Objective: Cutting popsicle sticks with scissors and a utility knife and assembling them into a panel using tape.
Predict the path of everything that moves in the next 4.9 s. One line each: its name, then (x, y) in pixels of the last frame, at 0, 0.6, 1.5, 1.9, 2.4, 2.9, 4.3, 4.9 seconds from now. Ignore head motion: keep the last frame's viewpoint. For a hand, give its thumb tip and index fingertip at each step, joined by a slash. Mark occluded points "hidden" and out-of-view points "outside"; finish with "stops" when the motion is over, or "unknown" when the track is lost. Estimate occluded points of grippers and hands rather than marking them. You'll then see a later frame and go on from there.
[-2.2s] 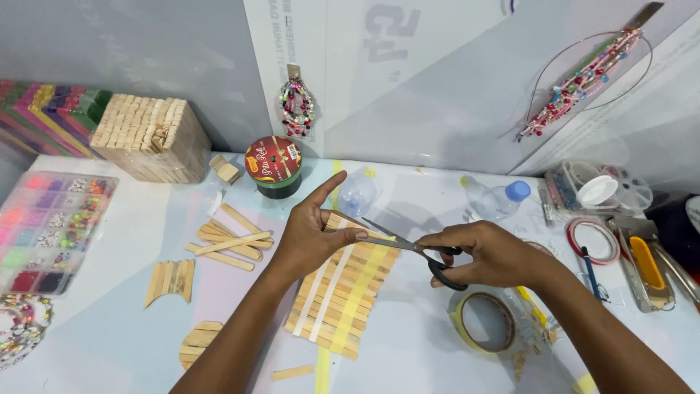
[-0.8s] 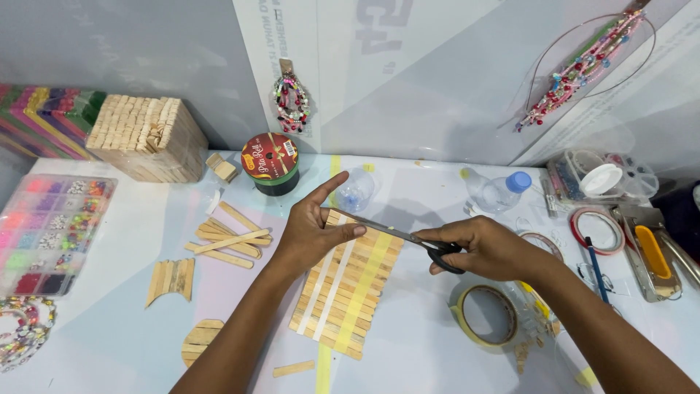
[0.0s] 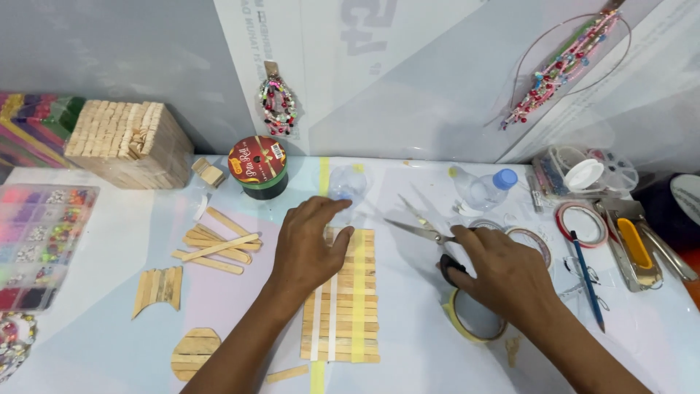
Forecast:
black-handled scissors: (440, 239) (400, 253) (417, 215) (434, 227) stops
taped popsicle stick panel: (341, 295) (341, 295) (341, 291) (343, 294) (378, 284) (378, 256) (383, 245) (385, 252)
left hand: (347, 230)/(349, 204) (367, 222)/(369, 242) (325, 254)/(319, 220) (314, 231)/(317, 223) (328, 196)/(348, 201) (355, 222)/(353, 195) (356, 215)/(349, 188) (357, 222)/(348, 188)
right hand: (448, 264)/(451, 229) (411, 271)/(418, 240) (426, 225)/(428, 211) (363, 258)/(358, 227) (391, 231)/(387, 222) (386, 238)/(385, 232) (379, 231)/(375, 229) (373, 221)/(374, 220)

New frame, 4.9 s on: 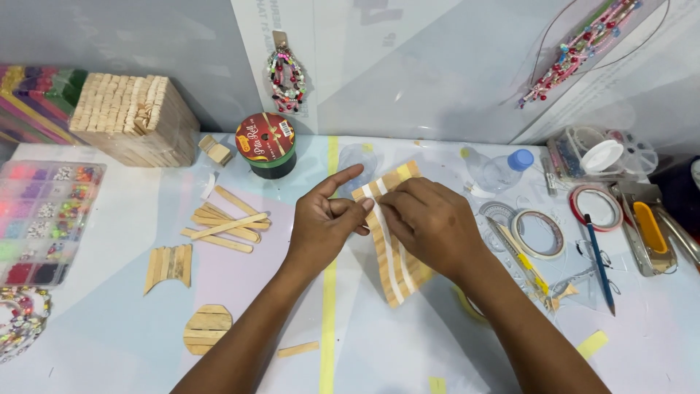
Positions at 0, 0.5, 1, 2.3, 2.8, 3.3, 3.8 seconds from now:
taped popsicle stick panel: (396, 235) (397, 235) (391, 222) (395, 228) (392, 271) (388, 261) (385, 259)
left hand: (367, 204)/(358, 169) (365, 203)/(353, 165) (358, 197)/(347, 162) (349, 190)/(349, 178) (384, 232)/(396, 215) (404, 283)/(398, 222) (425, 356)/(415, 301)
right hand: (384, 203)/(384, 203) (388, 209)/(382, 203) (400, 212)/(401, 208) (445, 257)/(446, 219) (440, 289)/(444, 276) (588, 299)/(600, 279) (418, 294)/(404, 264)

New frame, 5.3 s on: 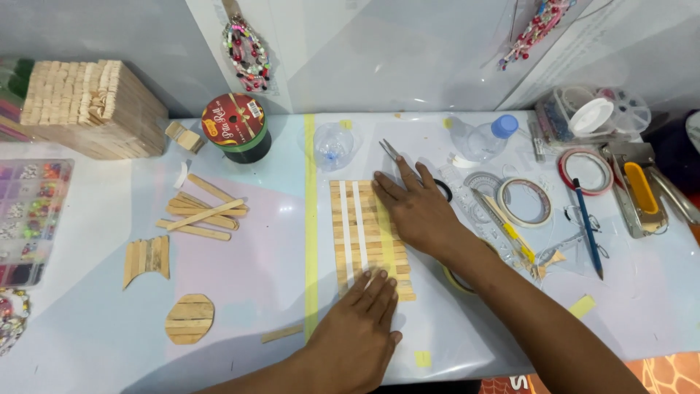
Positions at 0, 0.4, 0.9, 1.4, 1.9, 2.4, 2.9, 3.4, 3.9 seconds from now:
taped popsicle stick panel: (371, 241) (369, 240) (371, 242) (361, 250) (369, 240) (329, 153) (326, 143) (335, 142) (333, 155)
left hand: (401, 339)/(398, 292) (409, 307)/(402, 260) (384, 312)/(388, 293) (377, 340)/(380, 283) (317, 288)/(344, 261) (285, 173)/(249, 138) (323, 180)/(284, 142) (354, 177)/(317, 133) (333, 185)/(340, 151)
right hand: (401, 207)/(376, 181) (401, 208)/(375, 182) (378, 208)/(372, 168) (378, 208)/(385, 201) (401, 184)/(395, 192) (386, 145)/(384, 146) (365, 156)/(363, 128) (347, 169)/(336, 121) (410, 154)/(412, 157)

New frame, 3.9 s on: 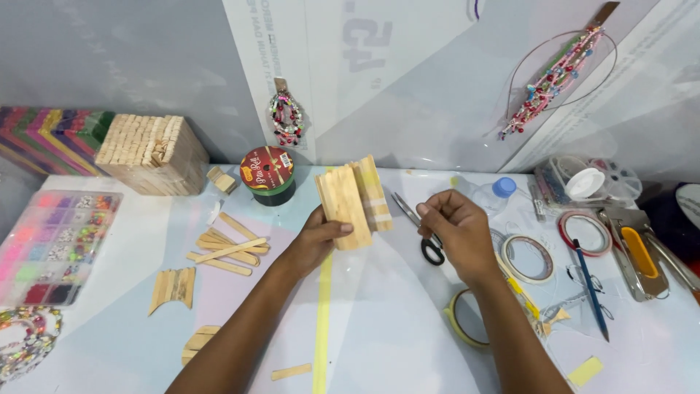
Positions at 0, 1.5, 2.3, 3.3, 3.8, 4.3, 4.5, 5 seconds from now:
taped popsicle stick panel: (353, 204) (354, 212) (358, 213) (350, 209) (342, 204) (129, 160) (128, 169) (332, 226)
round popsicle stick base: (200, 345) (200, 345) (200, 345) (200, 345) (200, 345) (200, 345) (202, 349) (365, 277)
left hand: (352, 230)/(359, 200) (362, 206)/(343, 176) (388, 242)/(345, 179) (351, 207)/(360, 201) (349, 205)/(352, 189) (116, 160)/(154, 117) (121, 179)/(149, 132) (349, 259)/(309, 186)
right hand: (422, 207)/(423, 209) (383, 236)/(374, 204) (370, 253)/(384, 215) (359, 254)/(376, 220) (359, 254)/(384, 220) (245, 359)/(235, 324) (201, 371)/(185, 328) (372, 292)/(371, 244)

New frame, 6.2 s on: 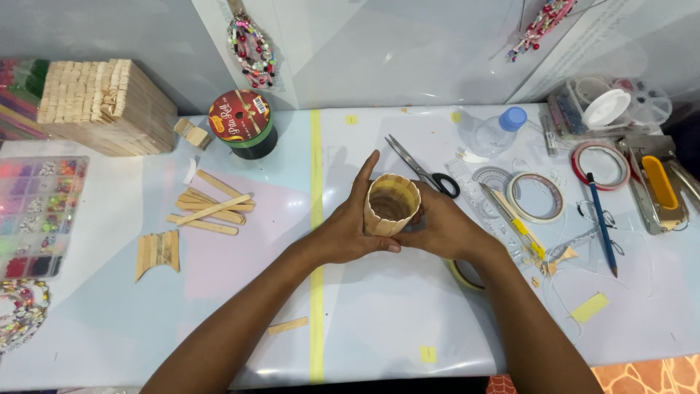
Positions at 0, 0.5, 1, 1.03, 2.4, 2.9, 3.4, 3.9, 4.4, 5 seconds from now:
taped popsicle stick panel: (392, 206) (392, 208) (391, 207) (391, 207) (386, 207) (387, 206) (386, 206) (385, 206) (385, 205) (366, 186)
left hand: (403, 253)/(375, 152) (404, 254)/(378, 158) (388, 252)/(375, 163) (389, 252)/(376, 161) (382, 251)/(384, 180) (381, 250)/(384, 181) (387, 255)/(384, 170) (386, 256)/(381, 166) (383, 252)/(379, 165) (396, 235)/(385, 184)
right hand: (388, 243)/(392, 201) (387, 247)/(392, 214) (381, 249)/(380, 212) (380, 249)/(380, 211) (388, 243)/(384, 217) (390, 242)/(386, 216) (388, 243)/(385, 218) (385, 246)/(385, 221) (380, 239)/(382, 212) (393, 205)/(391, 181)

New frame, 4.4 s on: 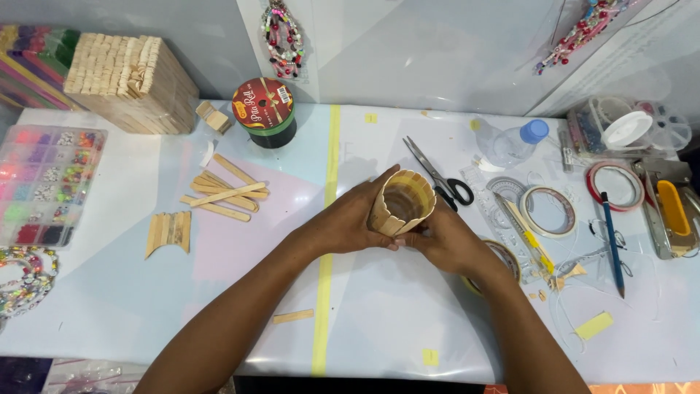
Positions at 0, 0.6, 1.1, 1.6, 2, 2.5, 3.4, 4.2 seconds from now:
taped popsicle stick panel: (402, 204) (386, 183) (387, 184) (384, 185) (385, 181) (385, 178) (367, 163) (368, 162)
left hand: (397, 250)/(400, 163) (415, 234)/(405, 182) (418, 220)/(401, 165) (415, 209)/(390, 151) (401, 206)/(385, 160) (397, 191)/(390, 168) (394, 189)/(362, 142) (398, 191)/(353, 135)
right hand: (394, 237)/(398, 211) (411, 205)/(409, 180) (408, 201)/(410, 182) (403, 211)/(408, 184) (395, 222)/(407, 185) (393, 219)/(407, 184) (435, 186)/(439, 188) (446, 190)/(449, 182)

